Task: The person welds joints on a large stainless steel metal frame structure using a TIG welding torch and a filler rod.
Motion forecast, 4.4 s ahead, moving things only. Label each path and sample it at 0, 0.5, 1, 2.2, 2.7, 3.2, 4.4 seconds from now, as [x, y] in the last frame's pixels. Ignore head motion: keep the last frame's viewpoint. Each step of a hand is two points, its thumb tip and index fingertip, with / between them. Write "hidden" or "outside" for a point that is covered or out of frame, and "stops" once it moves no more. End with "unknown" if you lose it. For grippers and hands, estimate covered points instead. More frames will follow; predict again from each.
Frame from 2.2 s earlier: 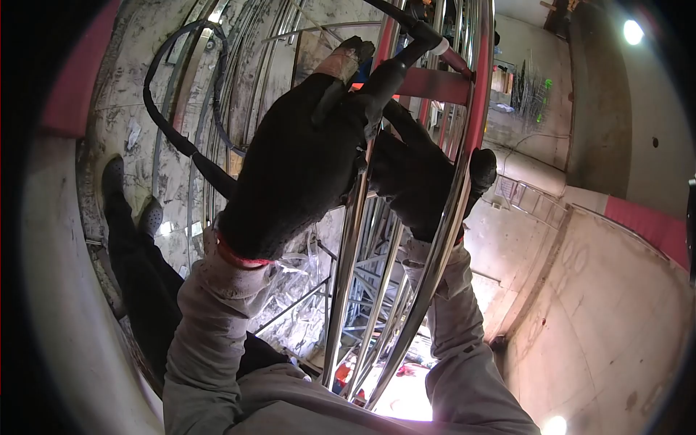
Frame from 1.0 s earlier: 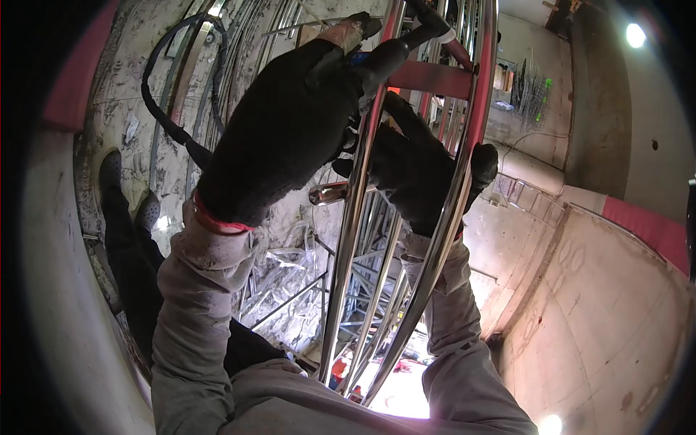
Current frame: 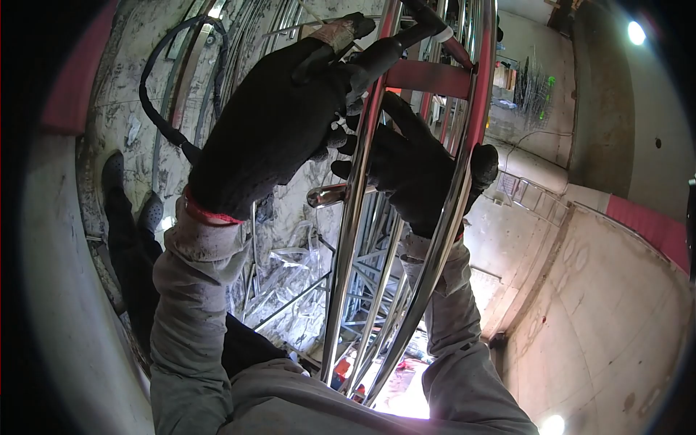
TIG welding torch with pink nozzle: [372, 60] [373, 57] [375, 55] [270, 103] [245, 95] [526, 195] [460, 285]
left hand: [349, 89]/[351, 69] [343, 85]/[354, 87] [323, 94]/[352, 73] [256, 133]/[247, 96] [227, 115]/[227, 87] [550, 217]/[502, 189] [471, 298]/[444, 285]
right hand: [488, 155]/[394, 100] [483, 149]/[392, 95] [484, 151]/[391, 97] [484, 146]/[401, 99] [472, 151]/[411, 120] [373, 371]/[378, 326] outside

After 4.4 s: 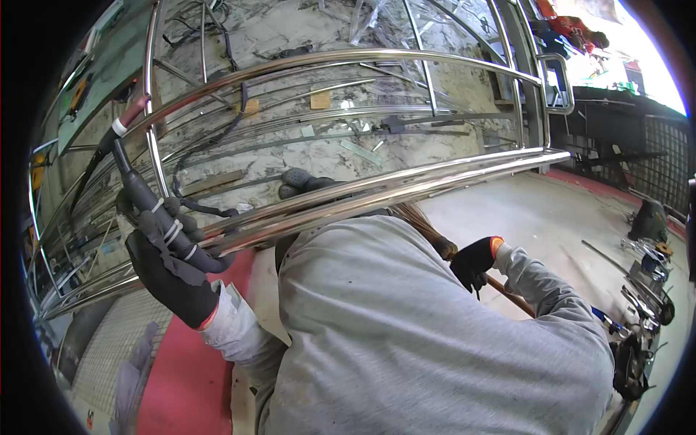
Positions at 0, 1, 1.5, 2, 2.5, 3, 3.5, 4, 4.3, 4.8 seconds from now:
TIG welding torch with pink nozzle: [147, 202] [412, 147] [447, 141] [440, 134] [430, 131] [376, 142] [331, 142] [346, 146] [337, 142] [323, 138]
small rectangular steel plate: hidden hidden hidden hidden hidden hidden [582, 155] [582, 155] [585, 158] [597, 155]
left hand: [145, 227]/[163, 209] [419, 171]/[417, 156] [466, 156]/[438, 147] [462, 152]/[429, 145] [442, 149]/[427, 146] [380, 148]/[374, 147] [344, 150]/[318, 144] [359, 144]/[331, 138] [352, 138]/[321, 137] [337, 137]/[311, 135]
right hand: [465, 284]/[466, 286] [512, 232]/[503, 231] [522, 232]/[515, 232] [528, 236]/[524, 235] [545, 231]/[542, 230] [555, 207]/[552, 207] [554, 146]/[548, 142] [550, 163]/[544, 149] [556, 150]/[546, 150] [561, 155]/[555, 153]

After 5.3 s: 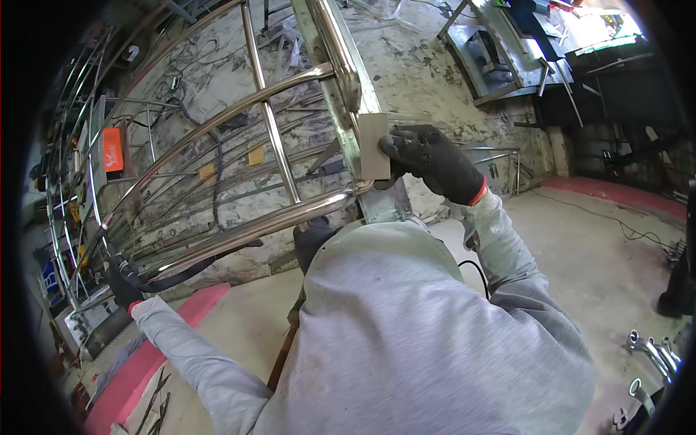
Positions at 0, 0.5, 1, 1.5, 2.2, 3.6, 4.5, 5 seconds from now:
small rectangular steel plate: [374, 146] [364, 156] [349, 162] [346, 156] [336, 164] [347, 144] [315, 159] [297, 163]
right hand: [390, 152]/[382, 152] [382, 153]/[381, 162] [375, 151]/[376, 161] [377, 155]/[374, 159] [374, 164]/[374, 165] [379, 150]/[363, 136] [358, 174]/[349, 160] [357, 170]/[351, 159]

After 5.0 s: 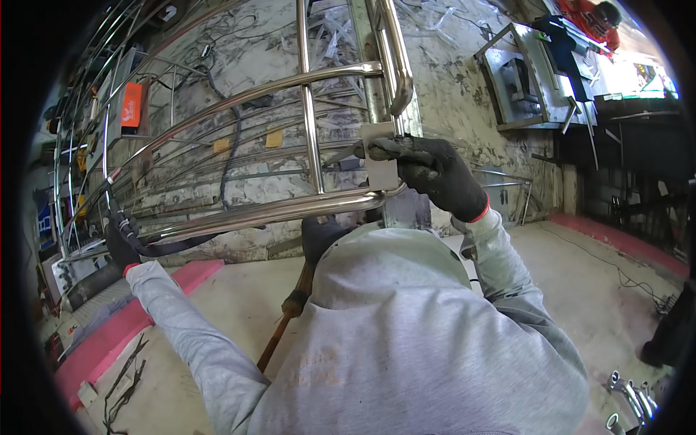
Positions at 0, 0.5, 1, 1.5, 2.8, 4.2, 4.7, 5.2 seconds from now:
TIG welding torch with pink nozzle: [119, 220] [119, 218] [116, 216] [114, 214] [97, 233] [104, 235] stops
small rectangular steel plate: [381, 156] [377, 154] [374, 151] [346, 136] [176, 183] [109, 207] [117, 269] [127, 268]
left hand: [110, 215]/[118, 208] [107, 216]/[117, 211] [111, 214]/[120, 212] [115, 219]/[118, 217] [95, 234]/[100, 229] [121, 280]/[116, 262] [126, 268]/[117, 257] [141, 259]/[137, 250]
right hand: [397, 173]/[392, 161] [399, 165]/[388, 149] [397, 145]/[374, 125] [364, 146]/[347, 110] [179, 203]/[179, 177] [109, 221]/[117, 210] [122, 275]/[113, 262] [133, 278]/[129, 266]

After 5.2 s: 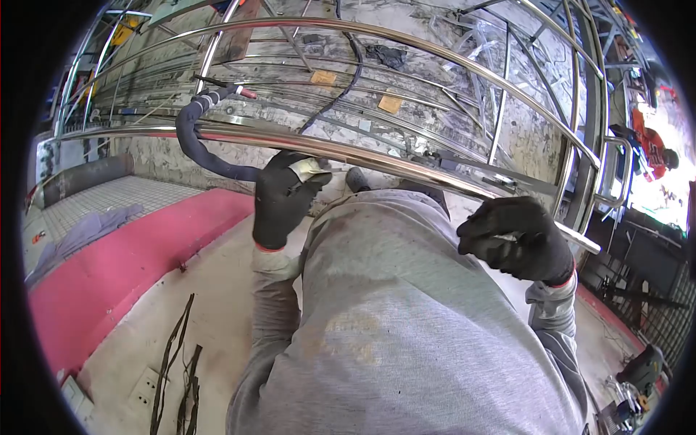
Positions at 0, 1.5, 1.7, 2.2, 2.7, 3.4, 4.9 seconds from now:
left hand: [325, 186]/[324, 167] [379, 171]/[365, 149] [380, 170]/[365, 148] [380, 168]/[365, 147] [376, 170]/[369, 154] [382, 166]/[376, 148] [380, 169]/[371, 150]
right hand: [478, 250]/[462, 223] [390, 178]/[409, 152] [391, 176]/[408, 152] [390, 173]/[403, 151] [410, 178]/[411, 150] [410, 179]/[412, 152] [382, 178]/[390, 154]

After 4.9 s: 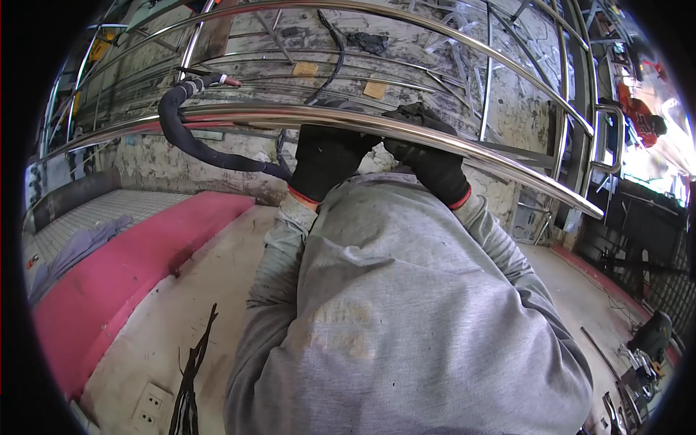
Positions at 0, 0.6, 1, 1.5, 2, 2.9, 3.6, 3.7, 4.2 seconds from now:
small rectangular steel plate: hidden hidden hidden [392, 150] [359, 164] hidden hidden hidden hidden
left hand: [378, 141]/[366, 122] [381, 139]/[369, 118] [378, 140]/[365, 121] [367, 151]/[359, 137] [324, 159]/[333, 144] [372, 138]/[361, 122] [372, 142]/[361, 129] stops
right hand: [383, 147]/[388, 122] [386, 148]/[394, 132] [385, 143]/[390, 122] [378, 161]/[379, 136] [383, 155]/[380, 127] [389, 146]/[394, 126] stops

